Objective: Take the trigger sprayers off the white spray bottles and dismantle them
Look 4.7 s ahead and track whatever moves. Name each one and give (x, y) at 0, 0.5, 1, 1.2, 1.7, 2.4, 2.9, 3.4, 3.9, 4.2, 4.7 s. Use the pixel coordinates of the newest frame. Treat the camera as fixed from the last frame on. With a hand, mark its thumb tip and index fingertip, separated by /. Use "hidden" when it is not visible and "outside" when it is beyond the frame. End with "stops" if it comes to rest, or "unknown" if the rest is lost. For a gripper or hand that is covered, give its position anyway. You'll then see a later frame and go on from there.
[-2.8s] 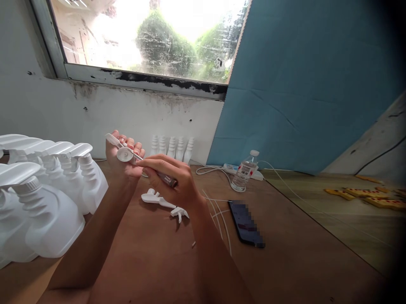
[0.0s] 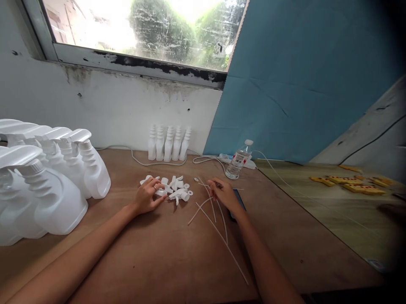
clear-handled screwdriver: hidden hidden hidden hidden (125, 150) (179, 140) (187, 145) (185, 142) (179, 141) stops
white spray bottle body: (96, 174) (96, 174) (96, 174) (96, 174) (96, 174) (147, 166) (165, 178) (161, 176) stops
white trigger sprayer head: (80, 136) (80, 136) (80, 136) (80, 136) (80, 136) (178, 128) (179, 127) (173, 128) stops
left hand: (166, 196)/(166, 190) (167, 200)/(167, 195) (167, 202)/(166, 196) (168, 200)/(166, 195) (157, 186)/(156, 186) (159, 184)/(155, 176) (170, 203)/(161, 179) (164, 192)/(158, 181) (164, 194)/(159, 182) stops
right hand: (208, 181)/(208, 187) (203, 197)/(202, 197) (212, 185)/(214, 184) (221, 185)/(214, 182) (109, 154)/(115, 149) (166, 133)/(170, 134) (170, 135)/(183, 138) (167, 135)/(180, 144) (165, 139)/(170, 137) (170, 137)/(167, 136) (163, 138)/(167, 139)

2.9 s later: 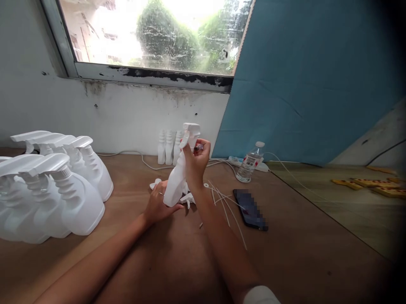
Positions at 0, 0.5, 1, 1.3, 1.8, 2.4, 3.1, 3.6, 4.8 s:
clear-handled screwdriver: (199, 149) (197, 147) (192, 146) (192, 146) (192, 149) (213, 146) (318, 131) (303, 128) (184, 149)
white spray bottle body: (176, 182) (173, 180) (174, 178) (173, 178) (173, 178) (176, 168) (139, 151) (151, 146) hidden
white trigger sprayer head: (190, 133) (185, 134) (182, 134) (185, 135) (184, 135) (213, 129) (373, 125) (345, 120) (161, 136)
left hand: (182, 207)/(172, 183) (175, 196)/(169, 185) (176, 198)/(170, 186) (176, 197)/(170, 185) (177, 199)/(172, 187) (164, 187)/(164, 177) (143, 165)/(135, 163) (154, 158)/(148, 155) (173, 134)/(166, 137)
right hand: (183, 141)/(194, 143) (180, 141)/(192, 149) (179, 145)/(182, 142) (184, 143)/(180, 142) (178, 144)/(180, 145) (202, 135)/(196, 131) (384, 140)/(354, 116) (361, 117)/(323, 119) (167, 144)/(180, 158)

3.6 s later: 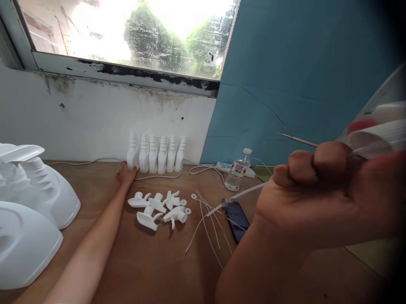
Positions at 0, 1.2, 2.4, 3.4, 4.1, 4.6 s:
clear-handled screwdriver: (314, 145) (157, 167) (210, 161) (169, 182) (147, 191) (138, 207)
white spray bottle body: (133, 153) hidden (119, 161) stops
white trigger sprayer head: (381, 137) (126, 148) (82, 148) (117, 164) (102, 165) (78, 165)
thin white dip tube: (236, 196) hidden (217, 198) hidden hidden hidden
left hand: (136, 167)/(128, 163) (144, 145)/(138, 147) (84, 117)/(82, 133) (117, 134)/(119, 150) (98, 142)/(98, 153) (63, 141)/(68, 153)
right hand: (402, 134)/(354, 136) (131, 162)/(154, 178) (197, 153)/(200, 164) (149, 178)/(151, 178) (125, 184)/(121, 190) (124, 193)/(115, 203)

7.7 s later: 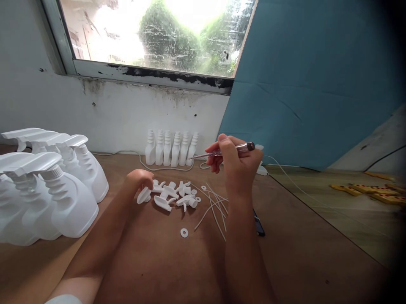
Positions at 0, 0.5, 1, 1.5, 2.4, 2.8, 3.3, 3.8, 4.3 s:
clear-handled screwdriver: (223, 152) (229, 152) (229, 152) (202, 161) (259, 163) (240, 173) (225, 181) (284, 165) (286, 163)
white spray bottle body: (72, 208) (72, 208) (86, 203) (181, 212) (171, 210) (161, 214) (135, 238) (133, 147) (141, 140)
white trigger sprayer head: (39, 163) (69, 164) (92, 165) (166, 153) hidden hidden hidden (381, 139) (348, 131)
thin white dip tube: hidden hidden hidden hidden hidden hidden (246, 185) (275, 155) (262, 158)
left hand: (153, 191)/(150, 188) (118, 158)/(105, 152) (98, 164)/(103, 157) (159, 164)/(174, 154) (169, 237)/(187, 203) (158, 223)/(170, 206) (121, 230)/(153, 222) (140, 145)/(133, 139) (147, 147)/(139, 141)
right hand: (220, 136)/(208, 151) (224, 134)/(212, 151) (225, 131)/(212, 151) (168, 180)/(170, 140) (239, 159)/(215, 141) (246, 174)/(222, 135) (303, 145)/(276, 114) (394, 154)/outside (368, 129)/(385, 118)

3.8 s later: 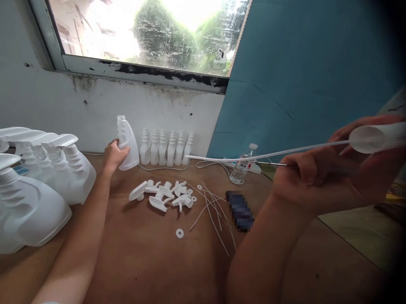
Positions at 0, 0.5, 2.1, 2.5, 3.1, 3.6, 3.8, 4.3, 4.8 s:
clear-handled screwdriver: (279, 165) (281, 163) (172, 163) (181, 163) (232, 150) (207, 168) (199, 167) (189, 174) (190, 181)
white spray bottle body: (128, 146) (137, 140) hidden (136, 142) stops
white trigger sprayer head: (377, 138) (364, 130) hidden (127, 163) (118, 144) (136, 158) (134, 162) (131, 163) (127, 165)
thin white dip tube: (270, 155) (257, 157) (171, 212) (205, 194) (233, 180) (203, 206) (203, 206) hidden hidden
left hand: (134, 144)/(128, 138) (143, 146)/(134, 140) (137, 128)/(130, 148) (120, 129)/(115, 150) (110, 110)/(110, 125) (155, 140)/(140, 142) (158, 145)/(140, 142) (151, 147)/(130, 147) (146, 147)/(121, 154)
right hand: (385, 153)/outside (362, 128)/(380, 116) (141, 163)/(167, 180) (147, 160)/(190, 174) (220, 143)/(218, 152) (208, 138)/(195, 169) (193, 144)/(189, 166) (168, 167)/(174, 173) (165, 173)/(173, 186)

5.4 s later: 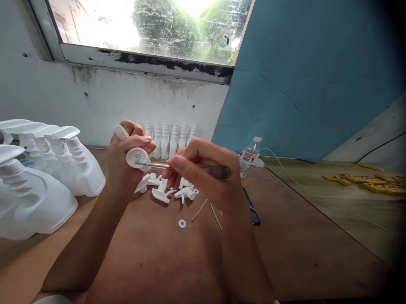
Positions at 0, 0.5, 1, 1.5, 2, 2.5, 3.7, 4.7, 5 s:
clear-handled screwdriver: (190, 169) (190, 174) (173, 177) (185, 167) (186, 157) (175, 154) (222, 148) (232, 157) hidden
white trigger sprayer head: (133, 152) (130, 149) (121, 147) (129, 149) (132, 153) (132, 151) (142, 194) (143, 205) (143, 205)
white ring gasket: (136, 157) (131, 154) (126, 151) (133, 155) (132, 157) (131, 152) (207, 164) (234, 174) hidden
left hand: (152, 141)/(125, 143) (145, 136)/(124, 139) (132, 133)/(109, 138) (143, 137)/(122, 135) (151, 144)/(132, 139) (149, 143)/(131, 141) (154, 197)/(157, 182) (145, 180)/(142, 171) (140, 173)/(138, 166)
right hand: (172, 162)/(183, 177) (168, 160)/(181, 185) (153, 164)/(162, 182) (169, 155)/(183, 176) (177, 141)/(186, 159) (173, 138)/(180, 156) (208, 143)/(212, 153) (223, 156)/(227, 155) (223, 165)/(226, 165)

